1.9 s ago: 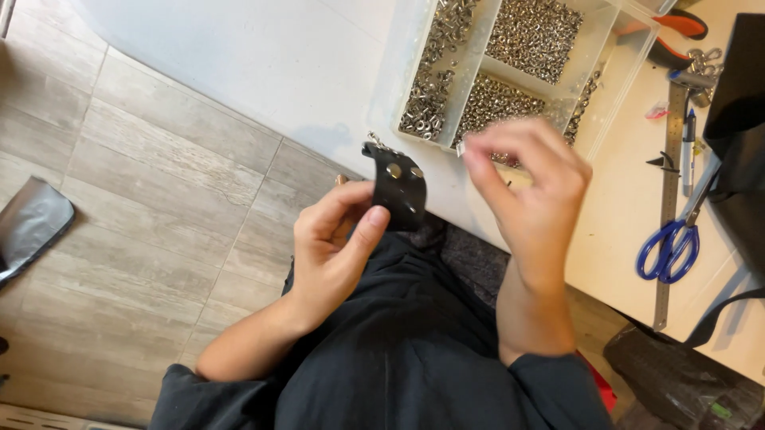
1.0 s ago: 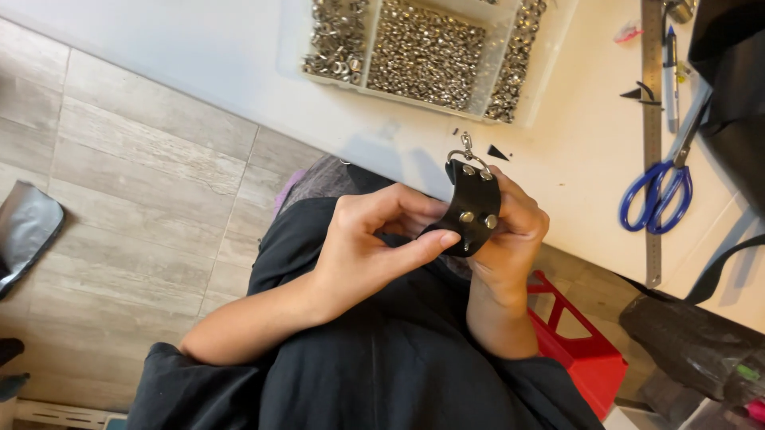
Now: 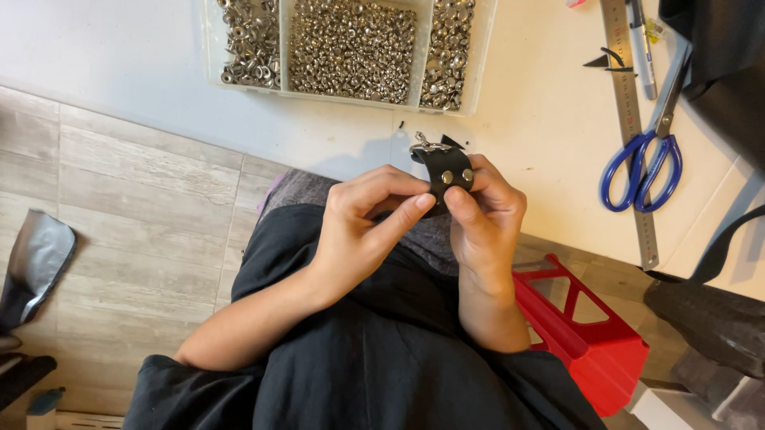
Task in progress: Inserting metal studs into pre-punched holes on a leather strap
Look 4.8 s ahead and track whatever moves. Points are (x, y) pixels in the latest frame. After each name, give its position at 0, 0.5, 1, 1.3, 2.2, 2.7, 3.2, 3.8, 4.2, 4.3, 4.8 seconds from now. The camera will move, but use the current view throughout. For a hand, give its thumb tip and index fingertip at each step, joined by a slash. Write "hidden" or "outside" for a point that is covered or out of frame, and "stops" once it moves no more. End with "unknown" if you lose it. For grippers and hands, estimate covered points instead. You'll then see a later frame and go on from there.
black leather strap with ring and clasp: (447, 174) (424, 171) (360, 170) (334, 167) (347, 153) (352, 155) (353, 149) (355, 149) (375, 141) stops
silver rivet post: hidden hidden (349, 186) (323, 198) (337, 172) (340, 173) (341, 167) (345, 165) (371, 169) stops
silver rivet cap: hidden hidden hidden hidden hidden hidden hidden (435, 78) (385, 166) (384, 168) (383, 176)
left hand: (430, 197)/(433, 193) (403, 185)/(409, 179) (370, 197)/(380, 168) (348, 207)/(359, 173) (352, 186)/(342, 151) (356, 185)/(346, 153) (355, 180)/(347, 148) (359, 176)/(352, 147) (378, 174)/(365, 157) (381, 176)/(366, 156) (386, 172)/(370, 150)
right hand: (447, 187)/(453, 201) (418, 188)/(425, 194) (451, 66)/(447, 57) (418, 75)/(431, 56) (419, 124)/(430, 121) (479, 75)/(490, 72) (454, 51)/(463, 40) (439, 78)/(434, 77) (393, 170)/(390, 162) (392, 165)/(386, 161) (377, 164)/(371, 165)

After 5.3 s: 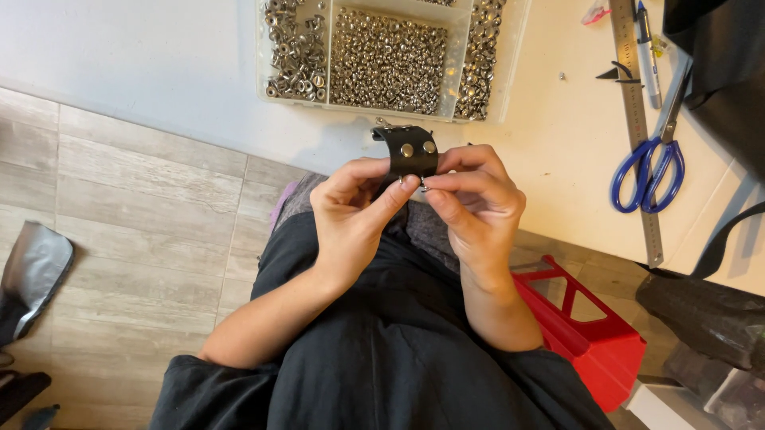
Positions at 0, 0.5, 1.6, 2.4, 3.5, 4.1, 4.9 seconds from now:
black leather strap with ring and clasp: (411, 155) (410, 165) (411, 164) (415, 150) (414, 170) (421, 167) (420, 166)
silver rivet cap: (423, 188) (426, 188) (429, 172) hidden hidden hidden hidden
silver rivet cap: hidden hidden (464, 109) (412, 174) (416, 186) (422, 190) (427, 192)
left hand: (414, 185)/(400, 165) (415, 197)/(404, 182) (395, 184)/(390, 165) (410, 185)/(403, 168) (416, 195)/(409, 183) (416, 193)/(417, 185) (413, 186)/(414, 175)
right hand: (430, 188)/(433, 178) (425, 187)/(444, 178) (465, 95)/(474, 93) (403, 175)/(409, 188) (416, 193)/(471, 199) (427, 188)/(427, 184) (428, 191)/(433, 192)

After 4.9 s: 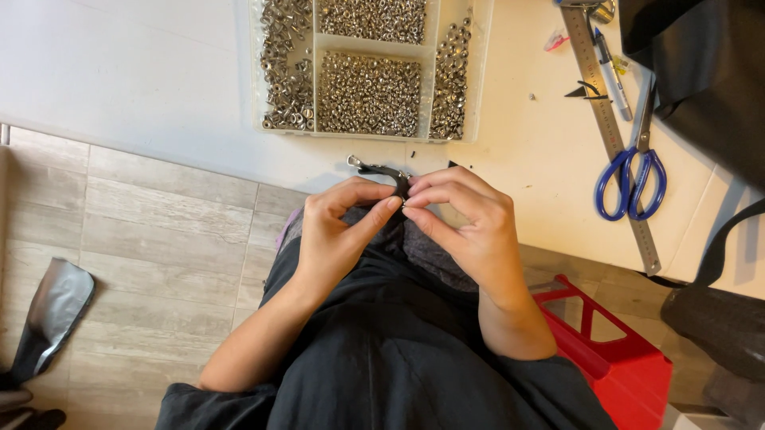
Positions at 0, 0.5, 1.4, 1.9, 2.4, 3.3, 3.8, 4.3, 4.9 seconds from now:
black leather strap with ring and clasp: (398, 183) (400, 190) (411, 206) (379, 186) (356, 174) (337, 199) (331, 195) (346, 194) (374, 193)
small silver stud: hidden hidden hidden hidden hidden hidden hidden (403, 80) (434, 160)
left hand: (396, 201)/(395, 191) (401, 213)/(404, 205) (377, 233)/(379, 204) (326, 176)/(292, 167) (321, 173)/(286, 153) (371, 247)/(383, 210) (362, 225)/(351, 181) (371, 211)/(359, 158) (399, 203)/(384, 169)
right hand: (405, 204)/(409, 204) (406, 211)/(418, 207) (523, 184)/(521, 168) (521, 198)/(531, 189) (498, 204)/(513, 175) (390, 29)/(384, 18) (375, 15)/(376, 13) (408, 54)/(406, 62) (439, 160)/(448, 150)

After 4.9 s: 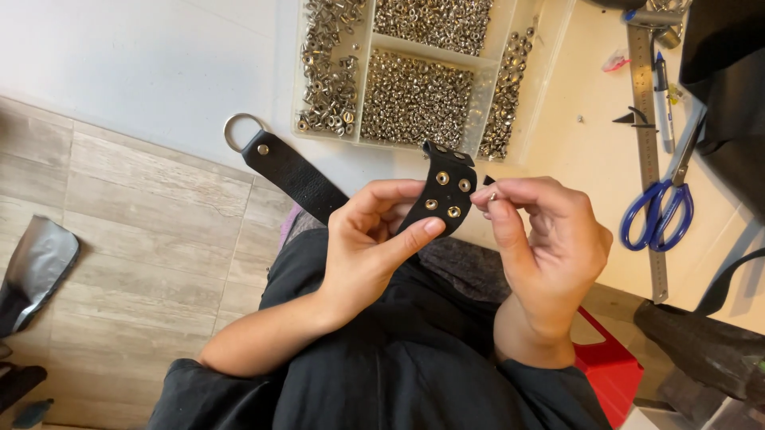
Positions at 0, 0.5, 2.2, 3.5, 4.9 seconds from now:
black leather strap with ring and clasp: (412, 215) (428, 221) (382, 243) (405, 238) (412, 186)
small silver stud: (491, 197) (472, 215) (400, 200) (435, 195) (538, 212)
left hand: (439, 229)/(426, 190) (451, 240)/(445, 207) (389, 224)/(381, 196) (403, 234)/(413, 187) (394, 176)/(348, 161)
right hand: (498, 199)/(508, 188) (486, 213)/(484, 205) (432, 41)/(431, 19) unknown

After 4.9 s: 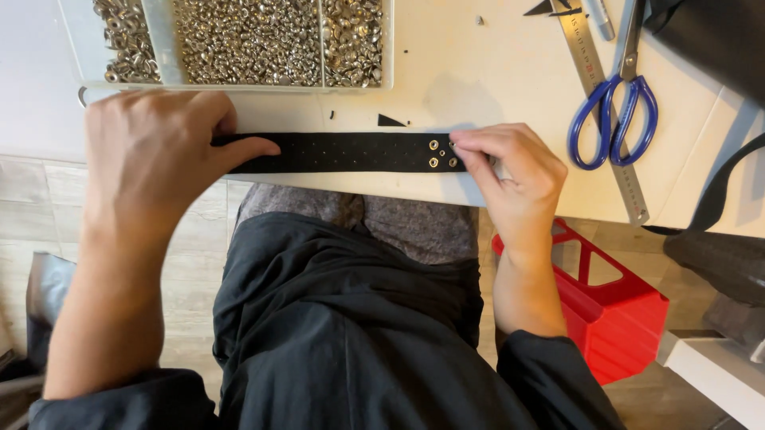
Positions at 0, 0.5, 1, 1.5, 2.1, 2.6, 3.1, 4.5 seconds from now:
black leather strap with ring and clasp: (305, 153) (294, 151) (292, 154) (292, 154) (292, 156) (286, 158) (284, 155) (254, 148)
small silver stud: hidden hidden hidden (406, 233) (442, 161) (421, 163) hidden (420, 169)
left hand: (278, 146)/(213, 139) (398, 190)/(403, 188) (404, 229)/(408, 217) (403, 235)/(406, 230) (412, 174)/(394, 120) (409, 177)/(404, 147) (406, 174)/(403, 157) (401, 151)/(413, 145)
right hand: (456, 140)/(459, 141) (445, 133)/(443, 123) (404, 224)/(409, 237) (401, 226)/(408, 229) (444, 158)/(452, 159) (423, 158)/(431, 159) (420, 166)/(420, 142) (420, 168)/(426, 161)

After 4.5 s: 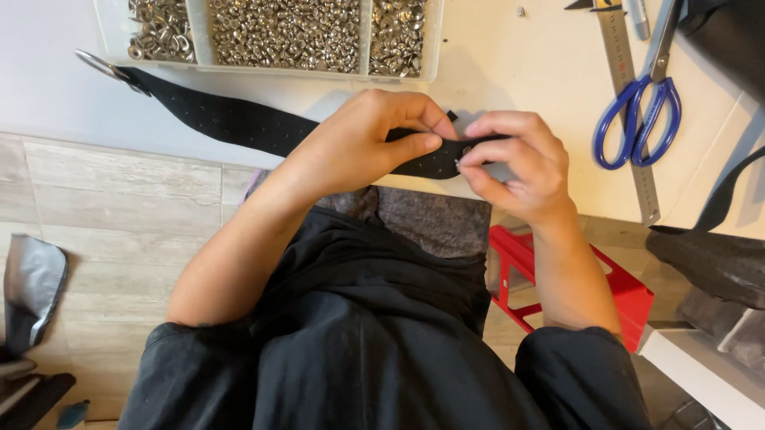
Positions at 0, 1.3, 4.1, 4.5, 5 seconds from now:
small silver stud: (458, 164) hidden (444, 156) stops
left hand: (441, 145)/(452, 139) (442, 148)/(449, 142) (392, 174)/(391, 150) (410, 169)/(408, 143) (415, 173)/(407, 124)
right hand: (458, 163)/(464, 156) (448, 150)/(453, 134) unknown

